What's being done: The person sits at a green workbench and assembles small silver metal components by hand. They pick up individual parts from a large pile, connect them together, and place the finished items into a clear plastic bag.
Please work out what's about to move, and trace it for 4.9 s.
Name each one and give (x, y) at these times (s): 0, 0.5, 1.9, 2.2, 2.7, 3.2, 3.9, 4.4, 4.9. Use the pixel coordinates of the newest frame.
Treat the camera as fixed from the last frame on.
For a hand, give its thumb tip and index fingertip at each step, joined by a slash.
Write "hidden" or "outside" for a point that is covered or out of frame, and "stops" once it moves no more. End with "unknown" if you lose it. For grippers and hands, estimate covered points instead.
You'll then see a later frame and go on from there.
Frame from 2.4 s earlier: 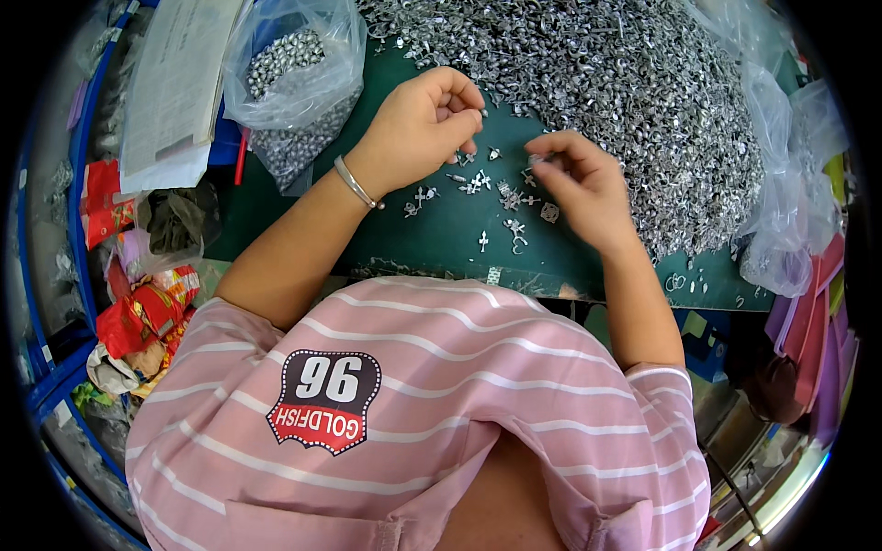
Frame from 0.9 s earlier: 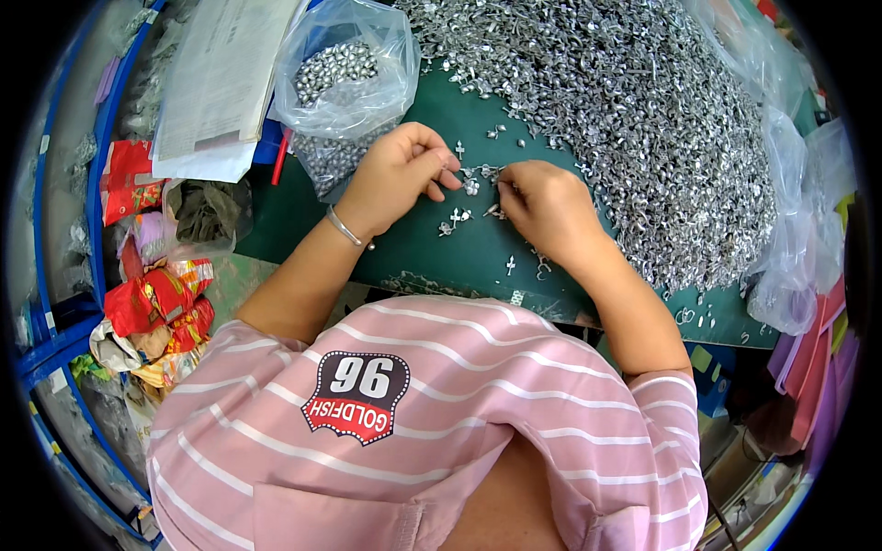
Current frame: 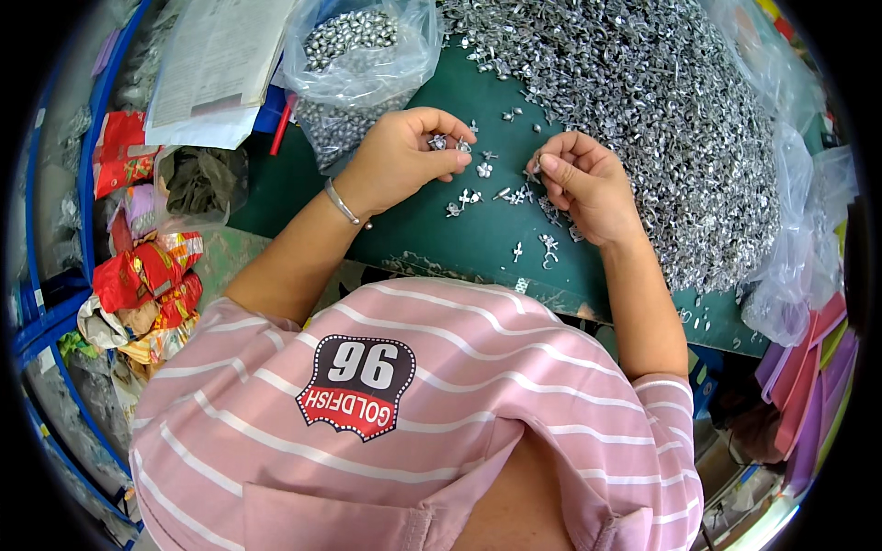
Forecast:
square silver charm: (576, 233) (576, 233) (576, 233) (576, 233) (576, 233) (582, 233) (590, 233) (662, 318) (656, 313)
bunch of small silver parts: (441, 143) (425, 188) (604, 227) (601, 170) hidden hidden hidden hidden hidden
left hand: (467, 156)/(467, 143) (448, 200)/(445, 191) (603, 162)/(623, 151) (582, 164)/(591, 152) (478, 122)/(487, 113) (544, 185)/(558, 177) (524, 209)/(530, 199) (531, 207)/(535, 201) (559, 232)/(560, 219)
right hand: (543, 154)/(538, 154) (502, 203)/(500, 194) (620, 204)/(603, 201) (609, 136)/(595, 147) unknown

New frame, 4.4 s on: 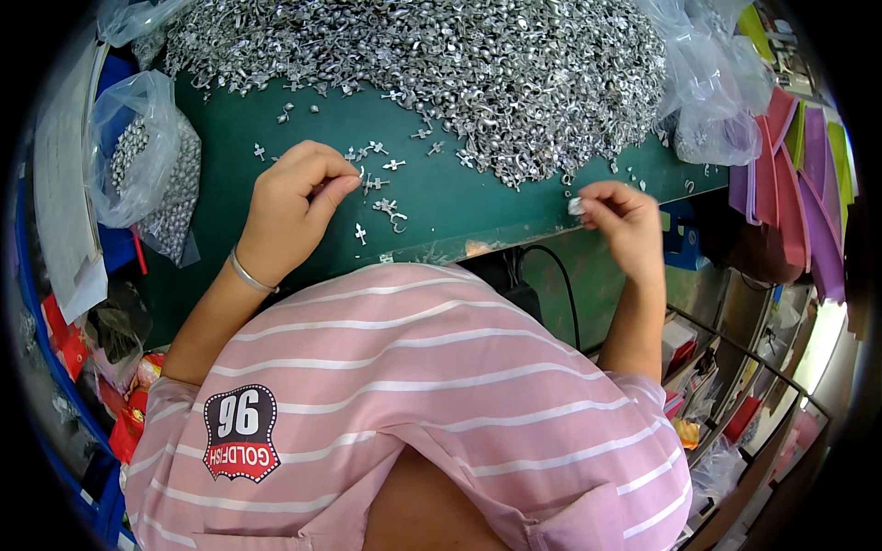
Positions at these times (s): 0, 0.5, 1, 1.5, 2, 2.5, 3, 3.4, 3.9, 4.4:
square silver charm: (575, 207) (553, 209) stops
bunch of silver cross charms: hidden hidden hidden hidden hidden hidden hidden (345, 168) (353, 149) (329, 156)
left hand: (349, 185)/(348, 177) (376, 194)/(374, 180) (353, 177)/(376, 175) (150, 3)/outside (281, 157)/(278, 143) (325, 150)/(323, 136) (336, 185)/(340, 161) (342, 169)/(340, 158) (356, 152)/(353, 135) (313, 146)/(310, 137)
right hand: (584, 203)/(581, 194) (401, 215)/(388, 193) (435, 183)/(421, 173) (425, 153)/(410, 148) (381, 150)/(363, 135) (392, 143)/(379, 129) (395, 209)/(381, 155) (382, 177)/(382, 162) (392, 169)/(392, 144) (398, 145)/(396, 143)

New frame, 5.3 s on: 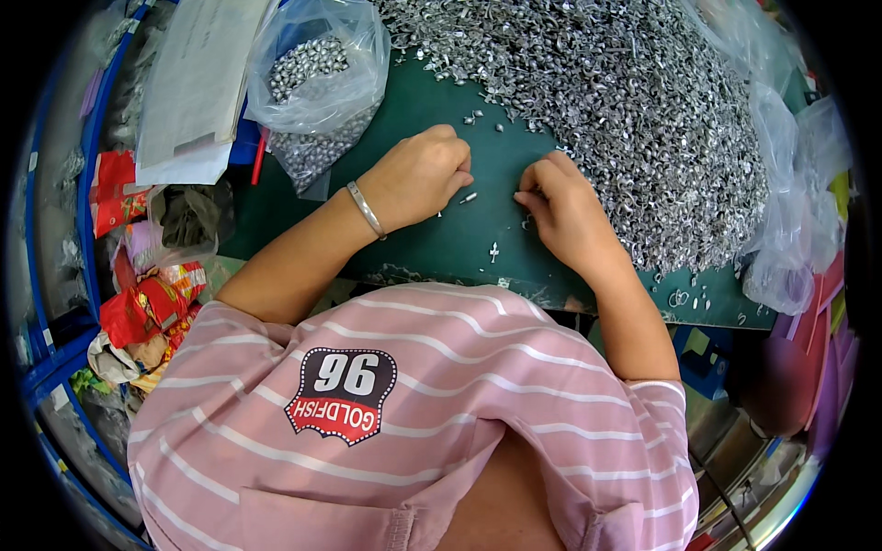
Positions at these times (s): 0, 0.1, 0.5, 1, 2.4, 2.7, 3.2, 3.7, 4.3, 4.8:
bunch of silver cross charms: (451, 167) (447, 166) (432, 157) (413, 147) (483, 133) (539, 164) (579, 186) (650, 190) hidden hidden
left hand: (467, 177)/(460, 169) (466, 174)/(459, 169) (438, 209)/(425, 190) (432, 152)/(426, 144) (455, 79)/(516, 98) (536, 95)/(581, 105) (466, 87)/(494, 84) (461, 91)/(485, 97) (448, 94)/(472, 99) (451, 106)/(466, 104)
right hand: (523, 197)/(528, 188) (526, 189)/(533, 188) (495, 240)/(498, 229) (506, 262)/(501, 251) (563, 219)/(561, 202) (584, 146)/(545, 130) (585, 143)/(566, 142) (673, 152)/(655, 150) (727, 170)/(713, 155) (793, 273)/(794, 269)

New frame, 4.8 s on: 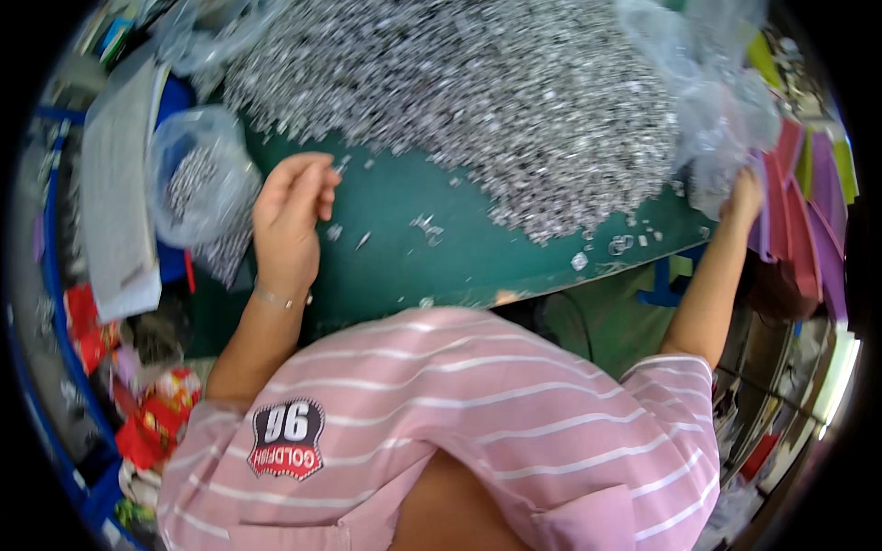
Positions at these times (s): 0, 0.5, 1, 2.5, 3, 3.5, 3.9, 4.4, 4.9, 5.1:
branched silver piece with ring: (427, 229) (425, 224) (404, 188) hidden hidden hidden hidden hidden hidden hidden
left hand: (313, 169)/(326, 160) (373, 244)/(373, 226) (394, 211)/(381, 174) (345, 175)/(360, 145) (363, 230)/(361, 219) (394, 170)/(396, 161) (370, 157)/(372, 151) (316, 160)/(323, 162) (360, 218)/(352, 209) (337, 217)/(333, 212)
right hand: (739, 163)/(739, 158) (436, 232)/(435, 212) (410, 177)/(409, 173) (414, 201)/(402, 161) (425, 240)/(406, 201) (424, 161)/(412, 152) (433, 222)/(435, 211) (433, 222)/(435, 204) (382, 220)/(377, 208) (372, 220)/(364, 205)

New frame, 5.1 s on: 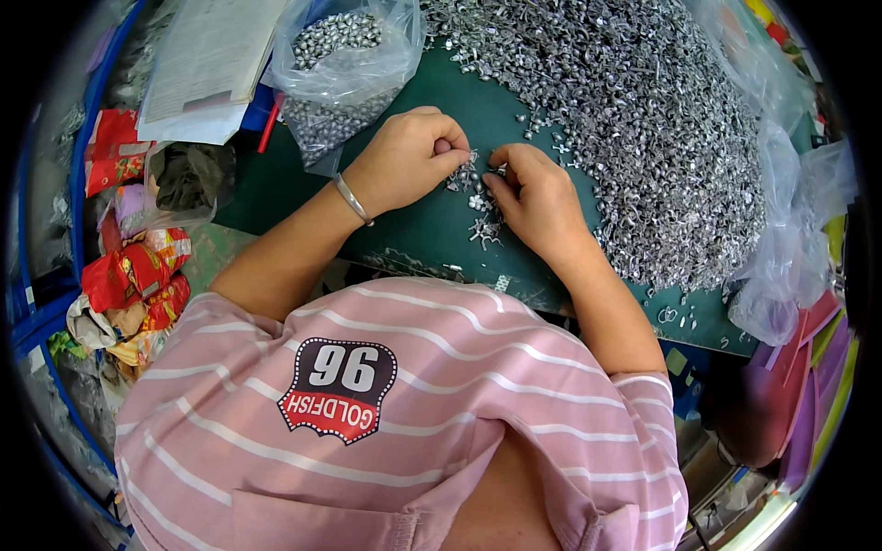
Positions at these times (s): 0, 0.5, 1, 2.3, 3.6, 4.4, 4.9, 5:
bunch of small silver parts: hidden hidden hidden (396, 149) hidden hidden (433, 147) (454, 152)
bunch of silver studs: hidden hidden (530, 145) (552, 153) (567, 214) hidden hidden hidden
left hand: (460, 155)/(458, 148) (459, 161)/(457, 148) (462, 163)/(458, 156) (426, 165)/(420, 156) (471, 229)/(473, 216) (471, 203)/(473, 193) (458, 159)/(468, 146) (460, 149)/(470, 141)
right hand: (493, 177)/(493, 160) (489, 165)/(489, 150) (535, 138)/(532, 126) (540, 127)/(540, 130) (535, 218)/(530, 206) (521, 213)/(523, 207) (491, 230)/(496, 221) (496, 224)/(505, 218)

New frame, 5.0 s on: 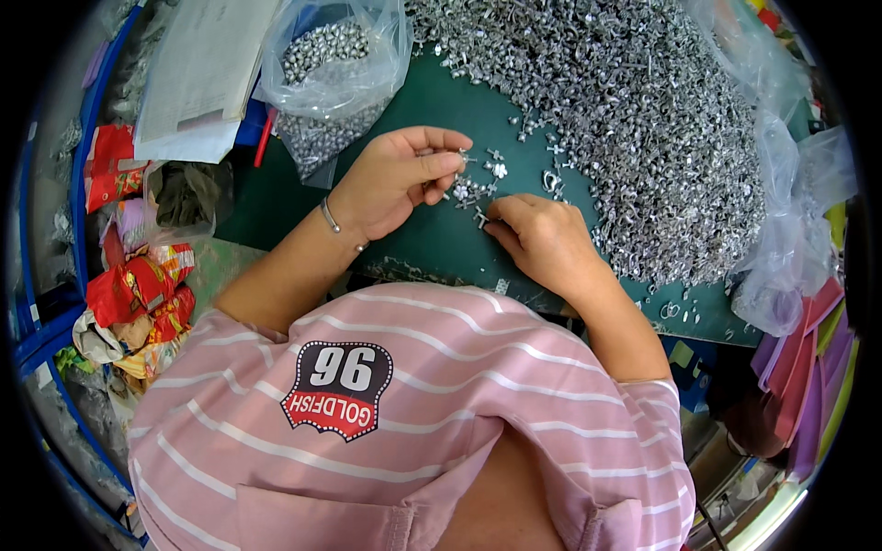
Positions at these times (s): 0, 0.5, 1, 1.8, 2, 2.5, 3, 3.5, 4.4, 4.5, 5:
bunch of small silver parts: (448, 160) (441, 174) (427, 116) hidden hidden hidden hidden hidden hidden hidden hidden
left hand: (454, 157)/(463, 148) (473, 182)/(473, 175) (388, 90)/(436, 75) (419, 110)/(435, 89) (424, 141)/(437, 127) (458, 193)/(460, 181) (452, 203)/(459, 189) (466, 190)/(469, 183) (479, 222)/(488, 217) (479, 212)/(489, 209) (476, 176)/(499, 152)
right hand: (493, 229)/(501, 223) (531, 98)/(541, 116) (566, 12)/(499, 9) unknown

